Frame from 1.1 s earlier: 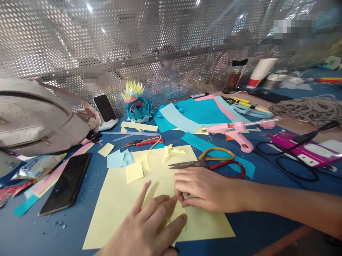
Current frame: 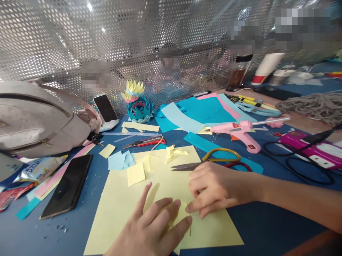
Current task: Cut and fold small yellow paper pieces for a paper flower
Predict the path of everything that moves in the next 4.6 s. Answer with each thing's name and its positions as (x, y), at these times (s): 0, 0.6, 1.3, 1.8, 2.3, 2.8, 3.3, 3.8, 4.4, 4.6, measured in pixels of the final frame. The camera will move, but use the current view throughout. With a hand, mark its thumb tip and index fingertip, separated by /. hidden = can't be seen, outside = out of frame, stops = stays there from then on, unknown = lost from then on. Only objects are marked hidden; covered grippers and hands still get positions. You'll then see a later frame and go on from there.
left hand: outside/(189, 218) (178, 230)/(188, 214) (185, 248)/(191, 217) outside/(191, 217) outside/(192, 215) outside/(192, 218) outside/(194, 219) outside/(193, 220) stops
right hand: (201, 219)/(189, 212) (197, 213)/(187, 209) (182, 206)/(186, 204) (181, 207)/(185, 203) (200, 218)/(192, 215) (193, 206)/(195, 206) (182, 206)/(186, 204) (180, 207)/(186, 202) (188, 205)/(189, 211) (199, 219)/(192, 216)

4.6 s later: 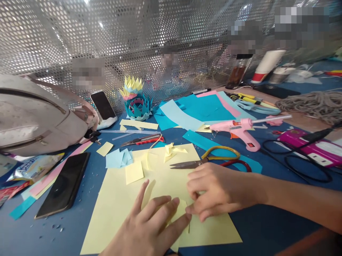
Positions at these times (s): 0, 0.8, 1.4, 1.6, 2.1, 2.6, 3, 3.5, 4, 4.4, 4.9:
left hand: outside/(189, 215) outside/(191, 219) outside/(189, 218) outside/(189, 217) outside/(188, 217) (188, 252)/(187, 216) (175, 236)/(187, 223) (183, 253)/(191, 221) (184, 249)/(190, 218) outside/(188, 221) (180, 231)/(182, 227)
right hand: (197, 218)/(191, 214) (186, 204)/(190, 206) (183, 201)/(185, 207) (188, 219)/(185, 213) (187, 206)/(183, 200) (189, 211)/(189, 206) (185, 196)/(186, 194) (181, 201)/(178, 198) (179, 209)/(177, 198) (181, 210)/(180, 201) (182, 212)/(184, 203)

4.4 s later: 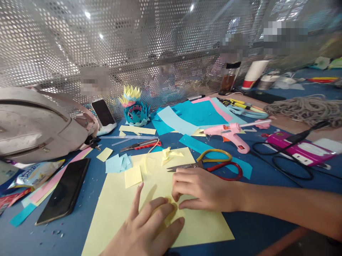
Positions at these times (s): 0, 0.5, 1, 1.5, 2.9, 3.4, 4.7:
small folded yellow paper: (175, 211) (172, 206) (172, 201) (171, 200) (176, 208) (175, 209) (174, 211)
left hand: outside/(183, 219) (174, 227)/(178, 225) (172, 225)/(180, 216) (174, 227)/(180, 216) (179, 246)/(178, 217) (181, 250)/(180, 217) outside/(185, 219)
right hand: (177, 209)/(176, 201) (177, 211)/(180, 203) (177, 210)/(173, 190) (177, 192)/(179, 194) (181, 197)/(183, 201) (181, 202)/(185, 203) (176, 193)/(177, 198)

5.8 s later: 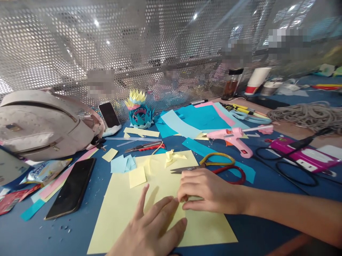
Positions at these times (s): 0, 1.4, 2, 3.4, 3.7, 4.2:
small folded yellow paper: (179, 213) (176, 200) stops
left hand: outside/(185, 220) (176, 230)/(178, 215) (176, 230)/(179, 208) (184, 249)/(183, 211) (187, 249)/(186, 206) (185, 249)/(184, 210)
right hand: (181, 207)/(181, 203) (184, 198)/(179, 199) (183, 193)/(182, 199) (180, 197)/(184, 197) (181, 195)/(184, 198) (181, 191)/(182, 194)

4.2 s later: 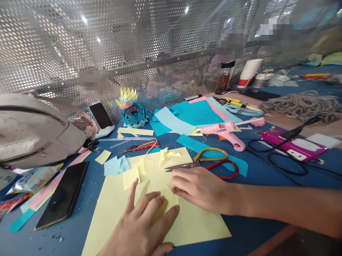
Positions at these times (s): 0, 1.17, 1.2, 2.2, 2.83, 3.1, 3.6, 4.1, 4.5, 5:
small folded yellow paper: (170, 200) (170, 201) (170, 201) (169, 200) (175, 201) (179, 205) (179, 207) (178, 209) (179, 210) (181, 210)
left hand: (178, 248)/(178, 208) (179, 248)/(179, 207) (179, 248)/(179, 206) (177, 246)/(178, 206) (178, 245)/(176, 211) (177, 248)/(177, 218) outside/(175, 223) (173, 255)/(174, 223) (174, 255)/(174, 223) outside/(180, 215)
right hand: (175, 189)/(176, 193) (175, 190)/(177, 193) (174, 191)/(176, 193) (177, 198)/(178, 195) (176, 195)/(174, 190) (175, 196)/(174, 192) (177, 200)/(176, 197) (180, 208)/(179, 204) (185, 222)/(188, 210) (189, 230)/(191, 211)

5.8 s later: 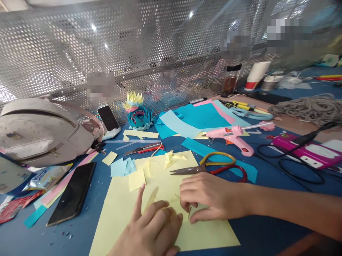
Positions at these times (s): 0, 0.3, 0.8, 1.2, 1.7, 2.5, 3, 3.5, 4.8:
left hand: (185, 246)/(182, 216) (179, 240)/(179, 215) (184, 244)/(186, 217) (184, 246)/(185, 217) (184, 247)/(185, 217) (183, 252)/(182, 217) outside/(181, 217) outside/(183, 224) (177, 234)/(183, 226)
right hand: (187, 221)/(190, 213) (185, 215)/(186, 216) (181, 202)/(183, 206) (180, 204)/(183, 209) (183, 208)/(187, 212) (180, 206)/(184, 205) (180, 212)/(185, 214) (183, 216)/(186, 213) (182, 219)/(177, 204)

